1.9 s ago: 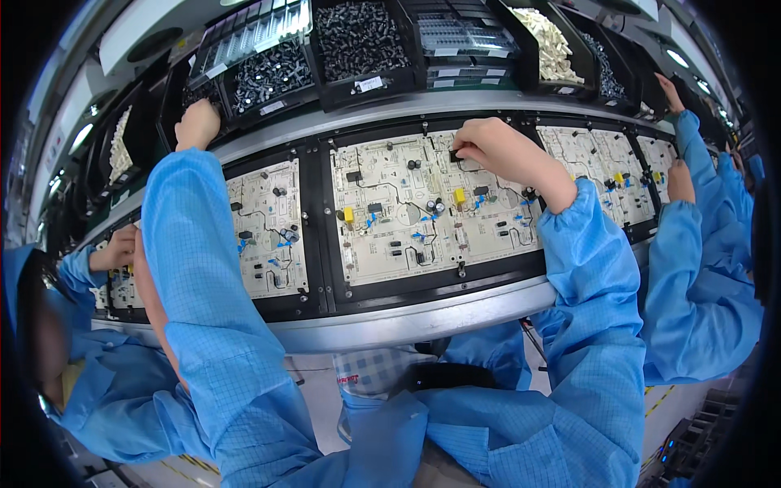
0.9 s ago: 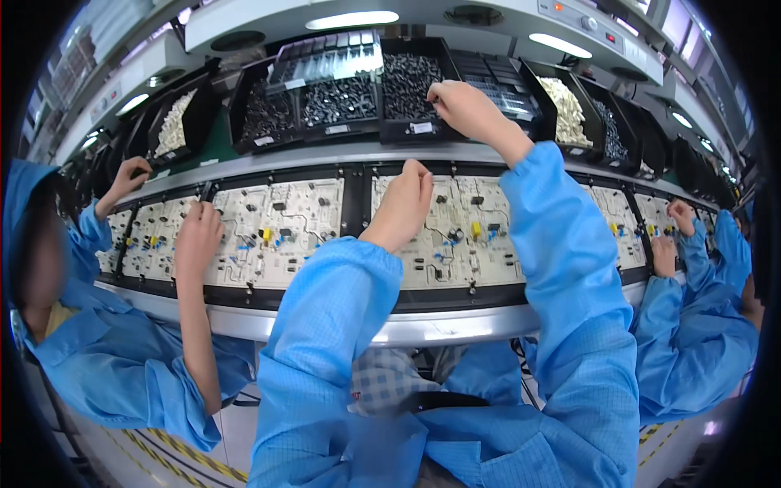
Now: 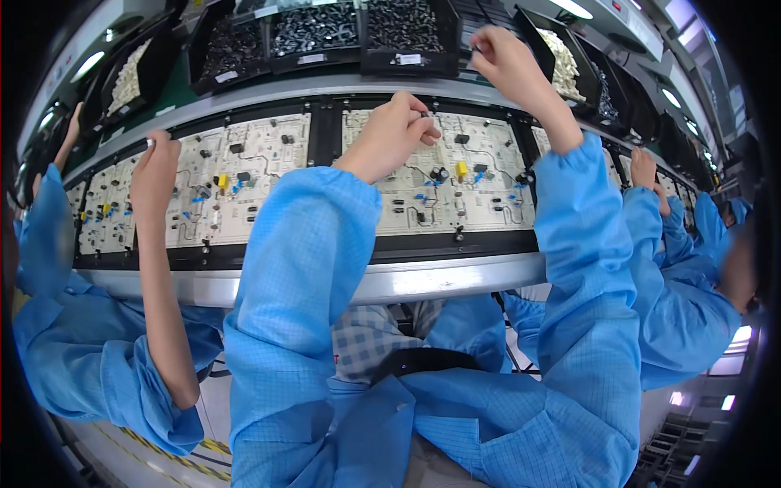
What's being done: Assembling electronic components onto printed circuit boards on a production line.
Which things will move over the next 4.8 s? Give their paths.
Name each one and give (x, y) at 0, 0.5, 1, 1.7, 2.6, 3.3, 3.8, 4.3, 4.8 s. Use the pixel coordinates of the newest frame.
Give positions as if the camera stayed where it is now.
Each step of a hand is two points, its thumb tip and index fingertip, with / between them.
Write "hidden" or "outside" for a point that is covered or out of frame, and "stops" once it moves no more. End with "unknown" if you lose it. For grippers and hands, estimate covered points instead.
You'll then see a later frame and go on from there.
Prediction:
small dark electronic component: (431, 116) (450, 155) (445, 162) (447, 162) hidden hidden hidden hidden hidden
black cylindrical capacitor: (472, 49) (511, 103) (515, 103) (501, 129) (499, 134) hidden hidden hidden hidden
left hand: (423, 118)/(419, 114) (446, 163)/(442, 151) (440, 166)/(434, 152) (444, 168)/(438, 159) (347, 35)/(336, 32) (344, 43)/(342, 39) (334, 44)/(335, 38) (268, 45)/(258, 42) (279, 62)/(281, 52)
right hand: (471, 54)/(471, 40) (515, 104)/(510, 97) (519, 106)/(517, 100) (506, 128)/(501, 122) (499, 138)/(499, 134) (502, 129)/(501, 117) (370, 42)/(366, 41) (367, 35)/(360, 33) (393, 26)/(391, 22)

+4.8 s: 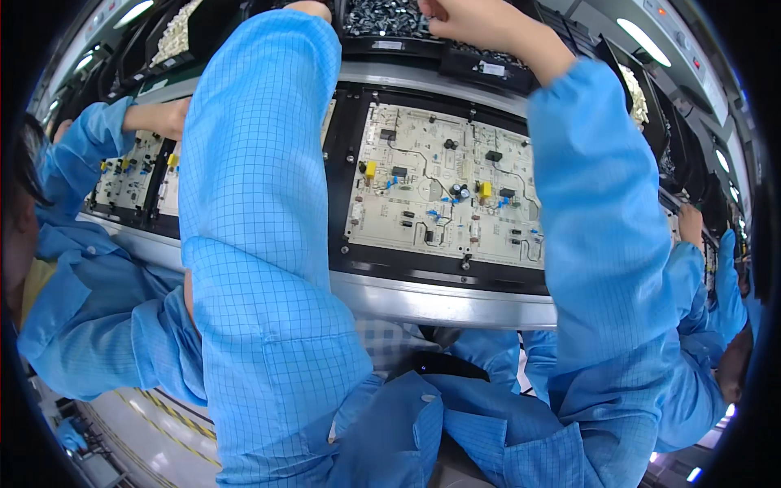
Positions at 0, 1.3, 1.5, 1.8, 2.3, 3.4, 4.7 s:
small black capacitor: (428, 17) (529, 253) (527, 253) (528, 249) (528, 248) hidden hidden
left hand: (314, 41)/(319, 30) (325, 36)/(316, 34) (332, 37)/(322, 36) (315, 30)/(305, 30) (329, 33)/(326, 30) (514, 164)/(517, 161) (578, 187)/(571, 180)
right hand: (438, 24)/(438, 19) (535, 261)/(540, 249) (532, 260)/(537, 247) (532, 259)/(534, 244) (531, 255)/(533, 244) (483, 43)/(487, 38) (601, 177)/(600, 173)

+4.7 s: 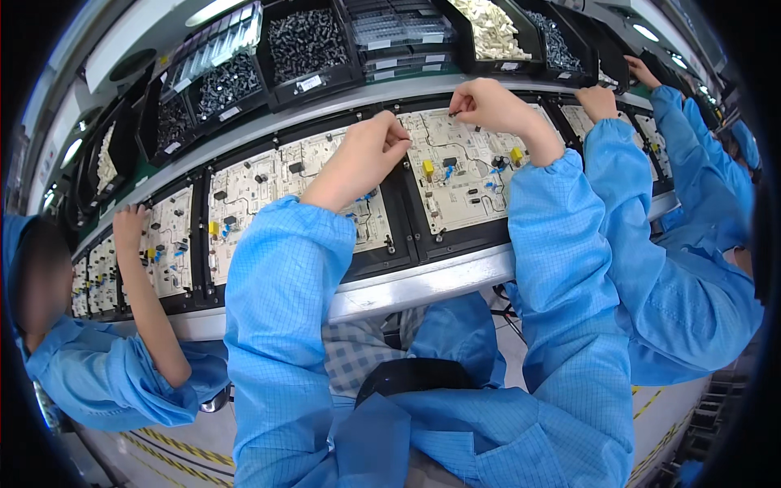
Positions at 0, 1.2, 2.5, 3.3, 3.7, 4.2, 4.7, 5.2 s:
small black capacitor: hidden hidden hidden hidden hidden hidden (554, 117) (565, 159)
left hand: (407, 143)/(399, 140) (390, 123)/(393, 124) (491, 246)/(494, 208) (205, 224)/(203, 219) (361, 174)/(361, 163) (420, 165)/(418, 155) (413, 166)/(413, 160) (409, 168)/(410, 164)
right hand: (458, 116)/(457, 113) (464, 121)/(474, 116) (464, 88)/(471, 90) (261, 82)/(260, 77) (237, 82)/(243, 78) (238, 74)/(241, 73) (553, 116)/(560, 101) (566, 167)/(570, 153)

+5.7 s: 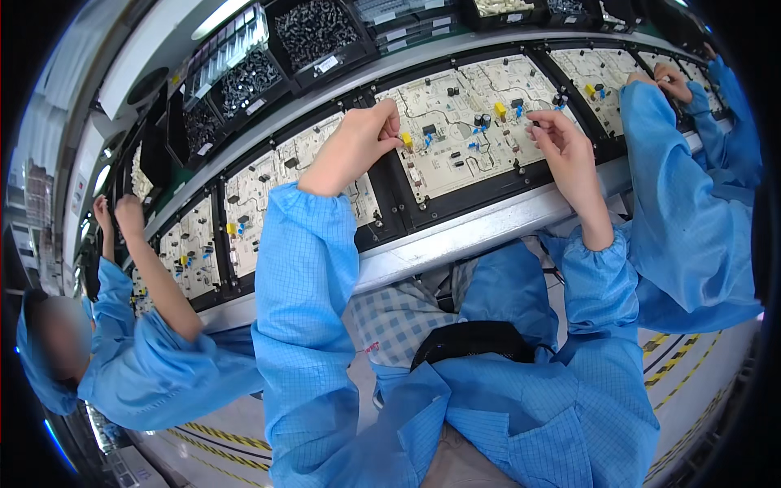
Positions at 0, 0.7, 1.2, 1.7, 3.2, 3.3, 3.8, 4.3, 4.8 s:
small black capacitor: (533, 123) (485, 162) (481, 162) (486, 168) hidden hidden hidden hidden hidden
black rectangular component: hidden hidden hidden hidden (227, 18) (270, 11) (401, 107) (420, 88) (493, 94)
black cylindrical capacitor: hidden hidden hidden hidden hidden hidden hidden (425, 16) (505, 31)
left hand: (401, 142)/(390, 130) (331, 76)/(322, 65) (259, 67)/(254, 62) (241, 48)/(223, 37) (232, 17)/(228, 16) (279, 14)/(280, 12) (396, 110)/(390, 104) (418, 87)/(415, 80) (492, 90)/(490, 84)
right hand: (539, 127)/(531, 114) (499, 166)/(492, 155) (491, 171)/(486, 158) (496, 174)/(490, 162) (353, 27)/(348, 21) (345, 30)/(344, 25) (342, 32)/(336, 25) (431, 18)/(430, 12) (506, 36)/(502, 26)

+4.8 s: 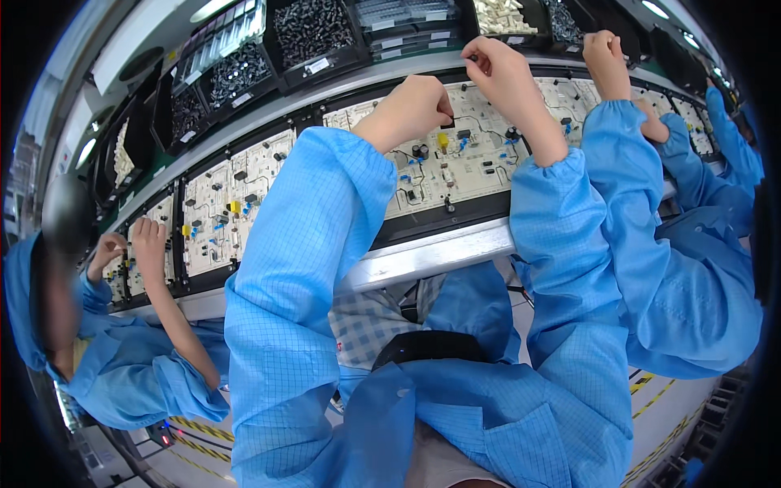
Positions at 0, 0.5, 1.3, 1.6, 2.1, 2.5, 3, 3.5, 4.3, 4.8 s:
black rectangular component: (447, 123) (445, 122) (436, 107) stops
black cylindrical capacitor: (470, 57) (473, 57) (476, 60) (477, 62) (478, 65) (477, 71) (475, 75) (479, 81) (491, 99) (507, 109)
left hand: (447, 119)/(446, 112) (440, 117)/(442, 114) (432, 102)/(431, 97) (431, 103)/(432, 96) (435, 108)/(433, 100) (380, 36)/(373, 42) (341, 107)/(333, 104) (252, 72)/(248, 67) (230, 25)/(229, 22) (224, 18)/(220, 18)

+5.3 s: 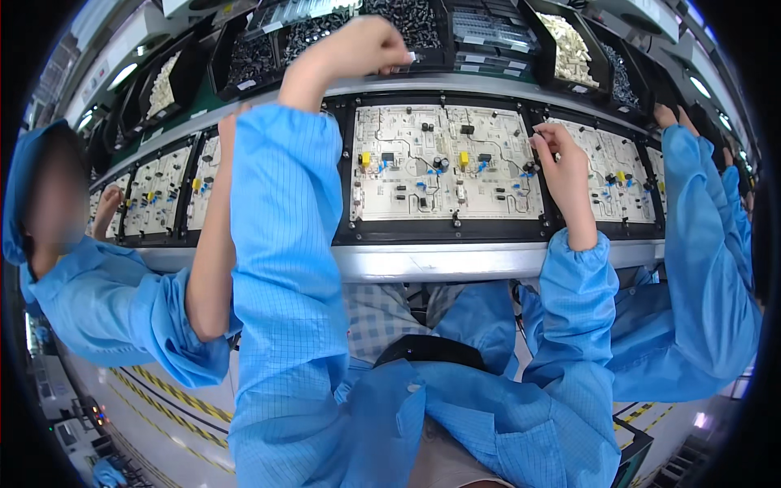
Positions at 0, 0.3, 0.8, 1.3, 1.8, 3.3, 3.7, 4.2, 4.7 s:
black cylindrical capacitor: (537, 133) (529, 131) (505, 97) (512, 124) (507, 126) hidden hidden hidden hidden
black rectangular component: (411, 57) (376, 118) (373, 128) (372, 130) (372, 131) (367, 135) stops
left hand: (407, 58)/(395, 57) (377, 116)/(374, 111) (375, 125)/(376, 120) (370, 131)/(373, 122) (370, 132)/(372, 123) (287, 67)/(277, 68) (275, 67)/(264, 69) (290, 60)/(288, 57) (286, 56)/(285, 57)
right hand: (537, 139)/(538, 130) (530, 136)/(533, 127) (510, 99)/(511, 96) (516, 124)/(516, 121) (509, 128)/(513, 126) (349, 29)/(345, 24) (349, 39)/(348, 41) (366, 34)/(364, 33) (381, 129)/(373, 114)

